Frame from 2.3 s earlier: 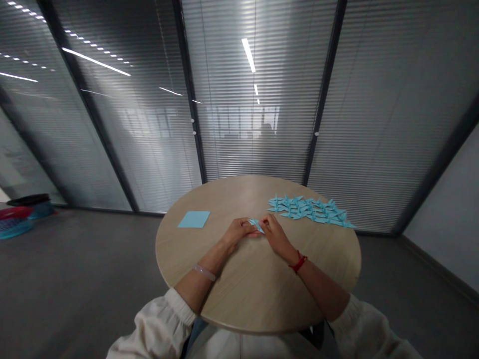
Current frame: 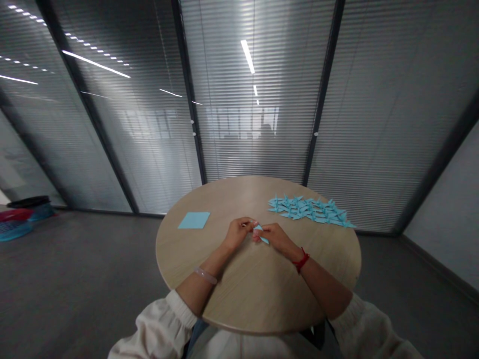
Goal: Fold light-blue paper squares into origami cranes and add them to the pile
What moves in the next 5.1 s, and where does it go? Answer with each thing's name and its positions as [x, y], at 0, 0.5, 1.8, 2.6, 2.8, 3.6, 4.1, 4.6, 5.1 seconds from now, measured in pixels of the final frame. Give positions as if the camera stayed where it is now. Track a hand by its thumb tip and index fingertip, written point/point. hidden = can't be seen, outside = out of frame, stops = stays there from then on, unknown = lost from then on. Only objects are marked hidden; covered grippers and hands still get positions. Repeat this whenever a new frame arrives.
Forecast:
light-blue origami crane: [260, 230] [256, 228] [258, 225] [257, 224] [257, 223] [254, 225] [255, 222] stops
left hand: [259, 223]/[258, 228] [255, 219]/[255, 226] [258, 222]/[262, 223] [256, 219]/[259, 223] [257, 220]/[259, 222] [254, 218]/[253, 224] [253, 216]/[257, 219] [255, 219]/[257, 212] [256, 222]/[254, 218]
right hand: [255, 231]/[255, 240] [256, 229]/[255, 236] [258, 228]/[256, 229] [258, 226]/[259, 230] [258, 227]/[260, 236] [256, 229]/[254, 237] [260, 227]/[258, 234] [262, 224]/[263, 232] [260, 225]/[258, 233]

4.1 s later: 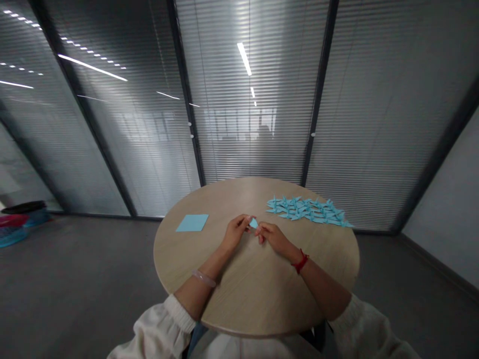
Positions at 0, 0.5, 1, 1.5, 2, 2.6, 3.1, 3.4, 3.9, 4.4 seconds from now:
left hand: [252, 218]/[256, 221] [253, 220]/[255, 214] [255, 223]/[253, 219] [254, 223]/[252, 222] [254, 220]/[252, 222] [256, 224]/[255, 225] [256, 224]/[254, 225] [257, 224]/[255, 223] [259, 230]/[256, 223] [260, 230]/[256, 219]
right hand: [259, 228]/[257, 236] [261, 225]/[262, 234] [259, 226]/[257, 235] [258, 228]/[259, 238] [259, 228]/[258, 237] [257, 226]/[259, 225] [258, 225]/[260, 226] [258, 224]/[262, 225] [259, 225]/[264, 220] [258, 225]/[259, 226]

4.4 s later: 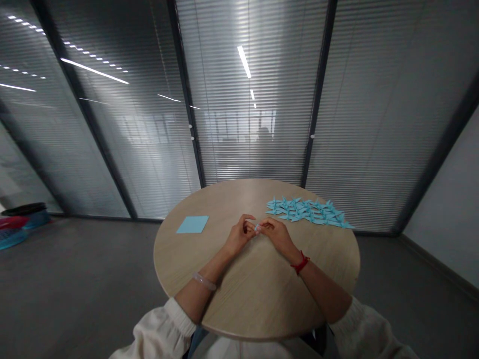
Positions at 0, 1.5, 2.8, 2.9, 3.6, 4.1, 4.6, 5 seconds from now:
left hand: [260, 232]/[256, 221] [260, 229]/[256, 239] [259, 229]/[260, 233] [259, 227]/[260, 231] [261, 233]/[262, 232] [257, 229]/[257, 227] [257, 232]/[259, 231] [257, 228]/[258, 225]
right hand: [258, 227]/[259, 228] [260, 225]/[261, 225] [268, 217]/[267, 219] [268, 218]/[266, 220] [264, 220]/[262, 222] [259, 225]/[254, 224] [258, 226]/[255, 226] [260, 226]/[257, 230]

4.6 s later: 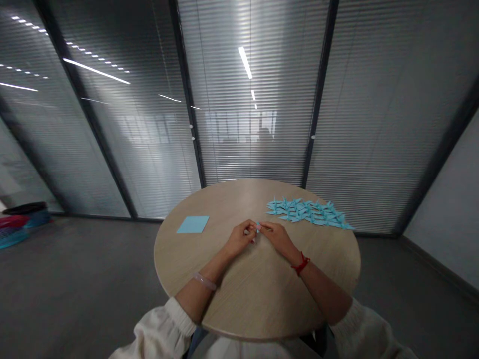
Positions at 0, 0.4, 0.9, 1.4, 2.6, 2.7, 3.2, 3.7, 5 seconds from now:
left hand: [257, 233]/[259, 231] [257, 229]/[258, 226] [251, 222]/[254, 218] [253, 226]/[252, 222] [255, 226]/[254, 229] [255, 227]/[253, 230] [258, 232]/[258, 234] [256, 236]/[256, 236] [246, 229]/[244, 235]
right hand: [258, 226]/[255, 226] [260, 227]/[257, 230] [260, 227]/[260, 230] [258, 229]/[258, 233] [263, 228]/[263, 231] [264, 228]/[264, 231] [265, 229]/[265, 231] [265, 232]/[265, 234] [273, 227]/[274, 234]

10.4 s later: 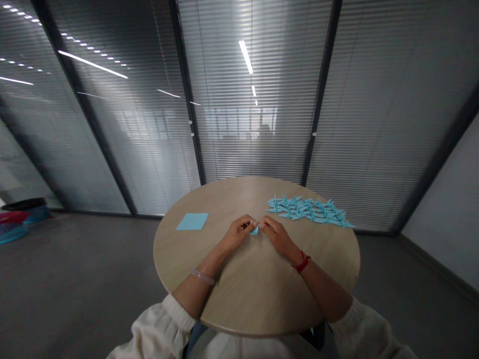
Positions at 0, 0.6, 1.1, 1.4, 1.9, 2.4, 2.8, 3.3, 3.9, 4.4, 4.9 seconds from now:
light-blue origami crane: [255, 230] [256, 231] [257, 224] [258, 223] [258, 224] [259, 224] [259, 224] [258, 223] [258, 219] [257, 216] [259, 221]
left hand: [258, 223]/[255, 231] [259, 225]/[257, 224] [258, 232]/[256, 220] [258, 228]/[256, 221] [257, 226]/[255, 227] [257, 225]/[256, 228] [256, 227]/[257, 227] [252, 225]/[252, 227] [247, 221]/[246, 225] [246, 216]/[245, 222] [256, 223]/[253, 228]
right hand: [262, 225]/[262, 232] [261, 226]/[263, 234] [265, 219]/[266, 213] [262, 222]/[262, 225] [262, 222]/[262, 226] [265, 223]/[264, 225] [264, 224]/[263, 225] [265, 224]/[264, 226] [270, 220]/[271, 226] [269, 218]/[270, 224] [263, 221]/[267, 228]

